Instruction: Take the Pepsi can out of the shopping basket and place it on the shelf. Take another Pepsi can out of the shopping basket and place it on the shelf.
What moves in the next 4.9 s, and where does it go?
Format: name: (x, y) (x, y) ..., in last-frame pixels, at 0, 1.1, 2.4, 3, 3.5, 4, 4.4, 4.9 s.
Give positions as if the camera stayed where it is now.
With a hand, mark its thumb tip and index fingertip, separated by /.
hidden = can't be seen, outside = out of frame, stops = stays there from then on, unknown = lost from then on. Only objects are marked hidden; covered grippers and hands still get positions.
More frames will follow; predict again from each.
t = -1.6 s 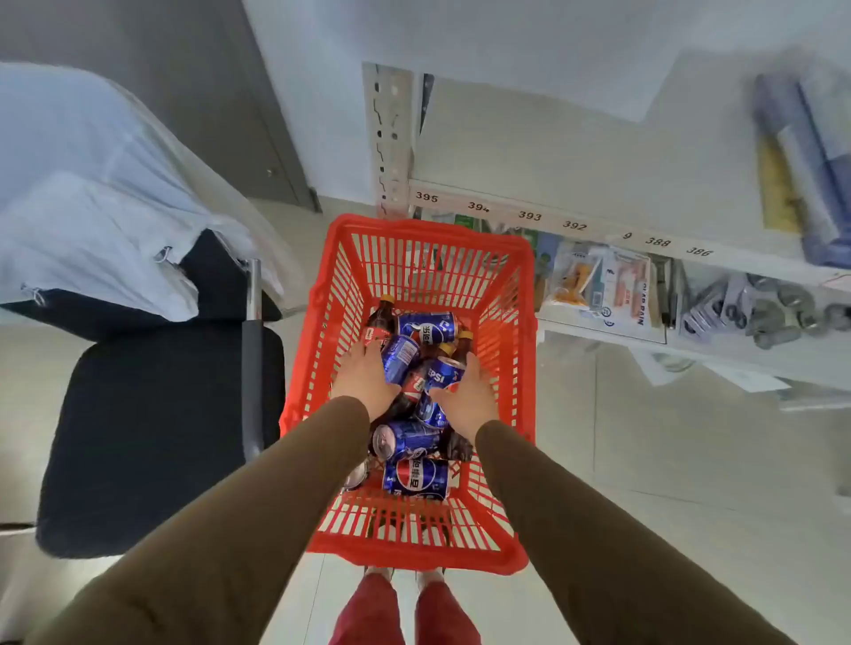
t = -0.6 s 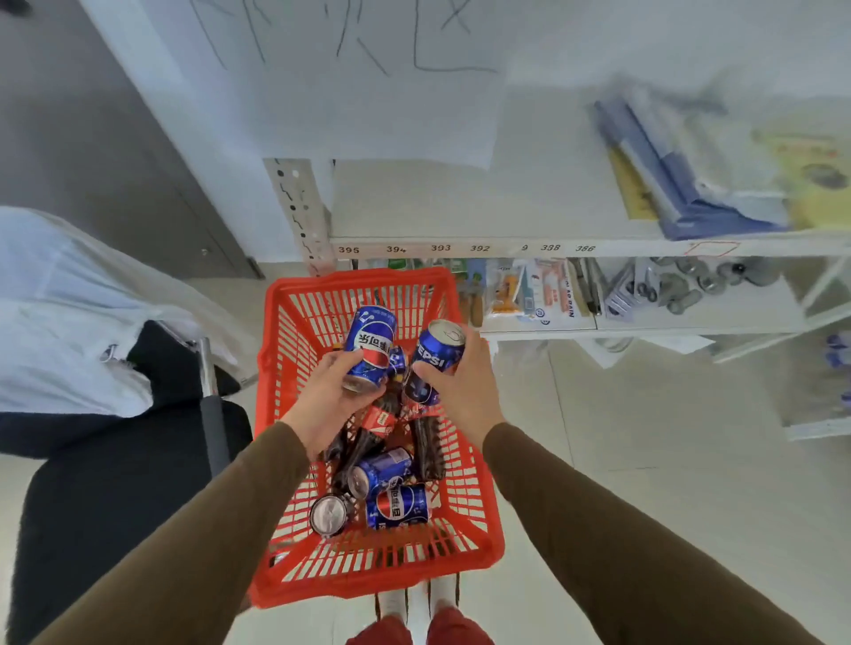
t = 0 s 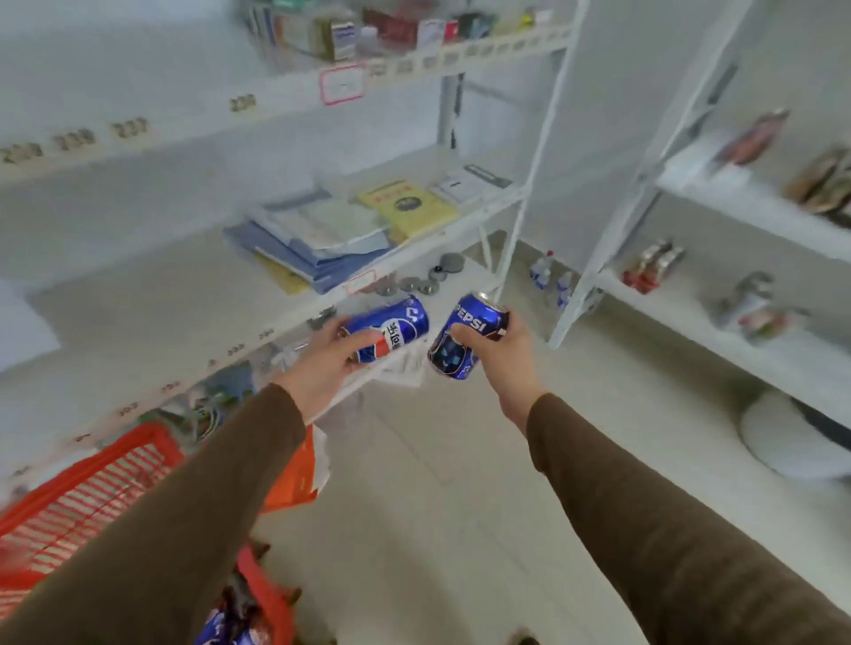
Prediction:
blue Pepsi can: (386, 328) outside outside outside outside outside outside hidden
blue Pepsi can: (467, 336) outside outside outside outside outside outside hidden
left hand: (381, 336)/(370, 321) outside outside outside outside outside outside (778, 350)/(745, 308)
right hand: (455, 329)/(481, 311) outside outside outside outside outside outside (800, 323)/(781, 272)

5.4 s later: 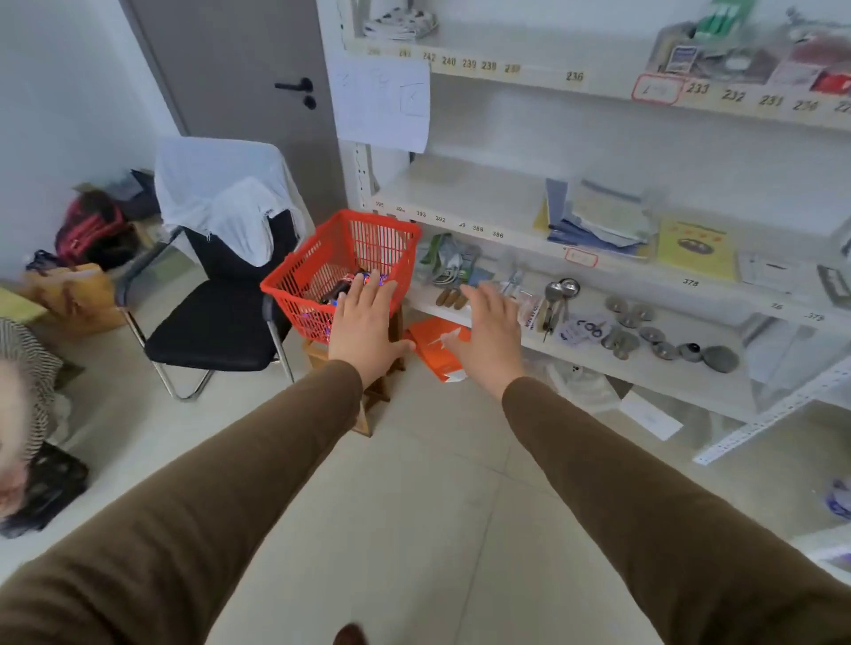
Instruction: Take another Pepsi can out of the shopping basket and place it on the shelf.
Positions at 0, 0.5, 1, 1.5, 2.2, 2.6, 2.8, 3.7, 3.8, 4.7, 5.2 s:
blue Pepsi can: hidden (374, 278) (374, 278) (374, 278) (376, 278) (372, 272) (361, 254) (480, 221) (522, 255) outside hidden
blue Pepsi can: hidden (342, 311) (342, 311) (342, 311) (336, 311) (353, 288) (355, 265) (500, 254) (545, 293) outside hidden
left hand: (414, 337)/(390, 276) (319, 276)/(302, 238) (308, 263)/(306, 235) (328, 273)/(336, 252) (365, 283)/(373, 268) (365, 279)/(365, 268) (357, 260)/(359, 248) (482, 234)/(507, 212) (523, 269)/(554, 247) outside unknown
right hand: (445, 333)/(465, 287) (362, 273)/(375, 241) (338, 260)/(347, 239) (333, 295)/(342, 277) (334, 319)/(339, 301) (342, 290)/(358, 284) (344, 263)/(361, 261) (499, 250)/(536, 256) (542, 291)/(582, 294) outside unknown

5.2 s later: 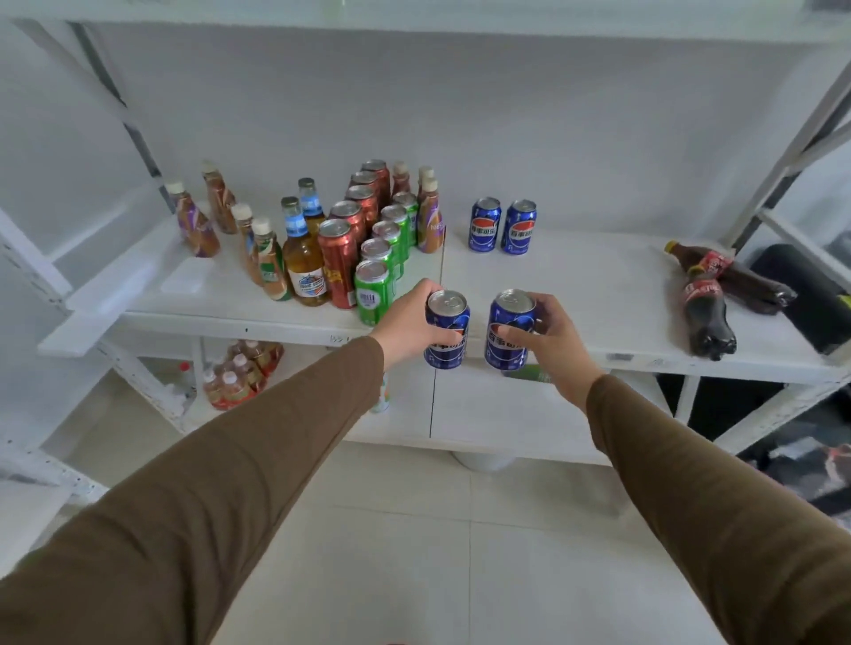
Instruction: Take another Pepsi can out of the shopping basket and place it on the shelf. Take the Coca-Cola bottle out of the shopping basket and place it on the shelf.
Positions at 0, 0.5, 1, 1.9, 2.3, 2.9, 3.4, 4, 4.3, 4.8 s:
blue Pepsi can: (445, 328) (469, 266) (484, 248) stops
blue Pepsi can: (509, 328) (518, 263) (524, 248) stops
left hand: (462, 338)/(444, 305) (484, 267)/(471, 244) (497, 247)/(485, 221) (493, 250)/(486, 223) (494, 244)/(476, 210) (356, 262)/(314, 205) outside unknown
right hand: (500, 331)/(518, 301) (512, 259)/(527, 239) (522, 246)/(529, 225) (521, 245)/(529, 221) (522, 235)/(536, 207) (368, 248)/(363, 205) outside unknown

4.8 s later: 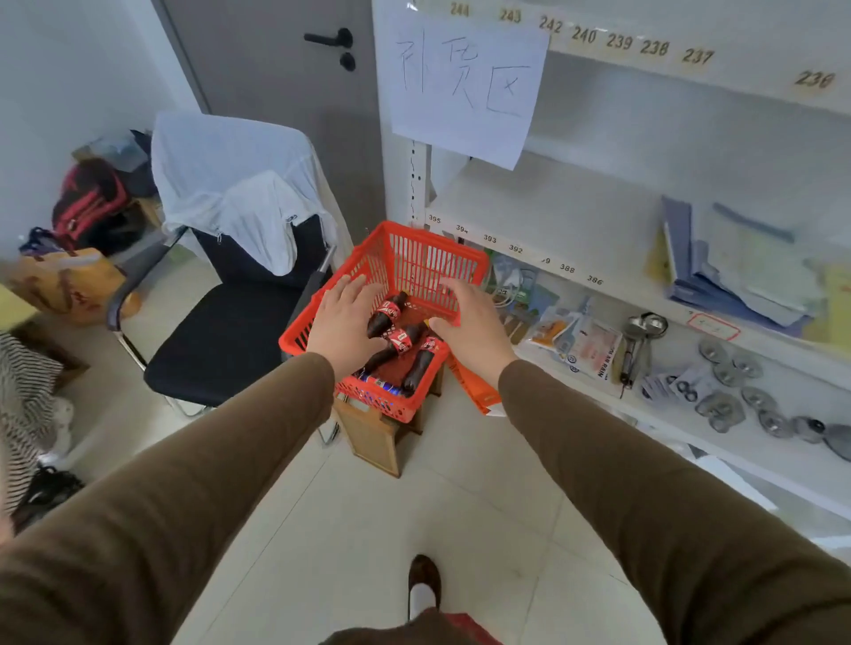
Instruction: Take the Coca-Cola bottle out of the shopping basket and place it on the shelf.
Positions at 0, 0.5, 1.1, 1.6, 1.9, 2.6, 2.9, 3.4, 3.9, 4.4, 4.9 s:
Coca-Cola bottle with yellow cap: (386, 315) (386, 315) (387, 310) (393, 321) (393, 320) (427, 248) (522, 258) outside outside hidden hidden
Coca-Cola bottle with yellow cap: (423, 359) (423, 359) (426, 337) (423, 341) (426, 343) (453, 271) (549, 293) outside hidden hidden hidden
left hand: (384, 338)/(377, 280) (365, 296)/(365, 261) (381, 320)/(376, 295) (382, 332)/(379, 306) (386, 328)/(379, 305) (413, 262)/(413, 233) (491, 277)/(504, 240) outside unknown
right hand: (435, 317)/(442, 281) (397, 293)/(422, 282) (406, 345)/(422, 346) (403, 352)/(435, 348) (404, 348)/(437, 353) (429, 278)/(467, 278) (512, 302)/(564, 301) outside unknown

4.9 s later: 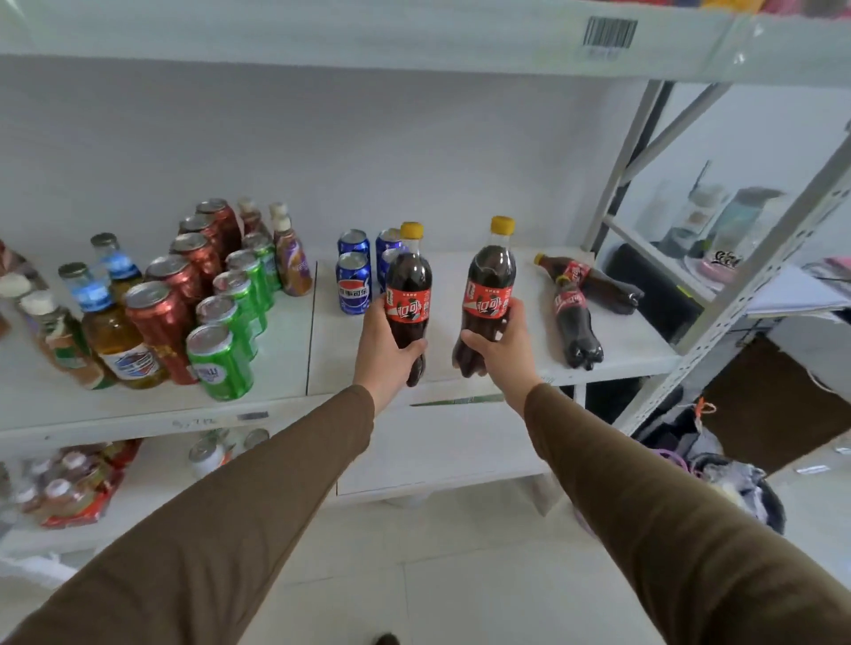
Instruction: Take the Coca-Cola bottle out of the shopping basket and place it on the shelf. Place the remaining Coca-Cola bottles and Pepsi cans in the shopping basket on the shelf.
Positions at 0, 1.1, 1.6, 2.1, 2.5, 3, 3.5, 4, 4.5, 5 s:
Coca-Cola bottle with yellow cap: (408, 305) (438, 232) stops
Coca-Cola bottle with yellow cap: (487, 298) (483, 228) (477, 225) (480, 223) stops
left hand: (424, 340)/(393, 294) (455, 255)/(433, 225) (453, 255)/(430, 222) (461, 260)/(430, 217) (434, 271)/(406, 220) (122, 615)/outside unknown
right hand: (466, 334)/(490, 303) (477, 256)/(487, 231) (474, 253)/(483, 224) (473, 248)/(499, 214) (443, 254)/(453, 215) (157, 575)/(103, 507) unknown

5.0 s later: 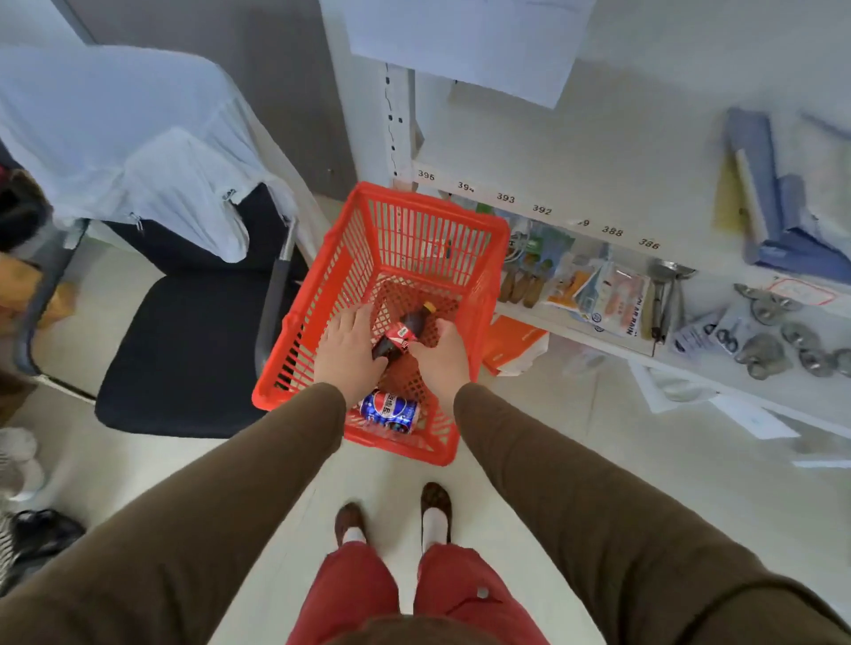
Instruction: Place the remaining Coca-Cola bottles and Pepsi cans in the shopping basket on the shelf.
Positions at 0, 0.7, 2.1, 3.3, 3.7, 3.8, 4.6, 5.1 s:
Coca-Cola bottle with yellow cap: (400, 334) (396, 338) outside hidden hidden hidden hidden hidden
left hand: (381, 356)/(367, 305) (361, 330)/(370, 299) outside unknown
right hand: (411, 339)/(437, 319) (375, 337)/(408, 348) outside unknown

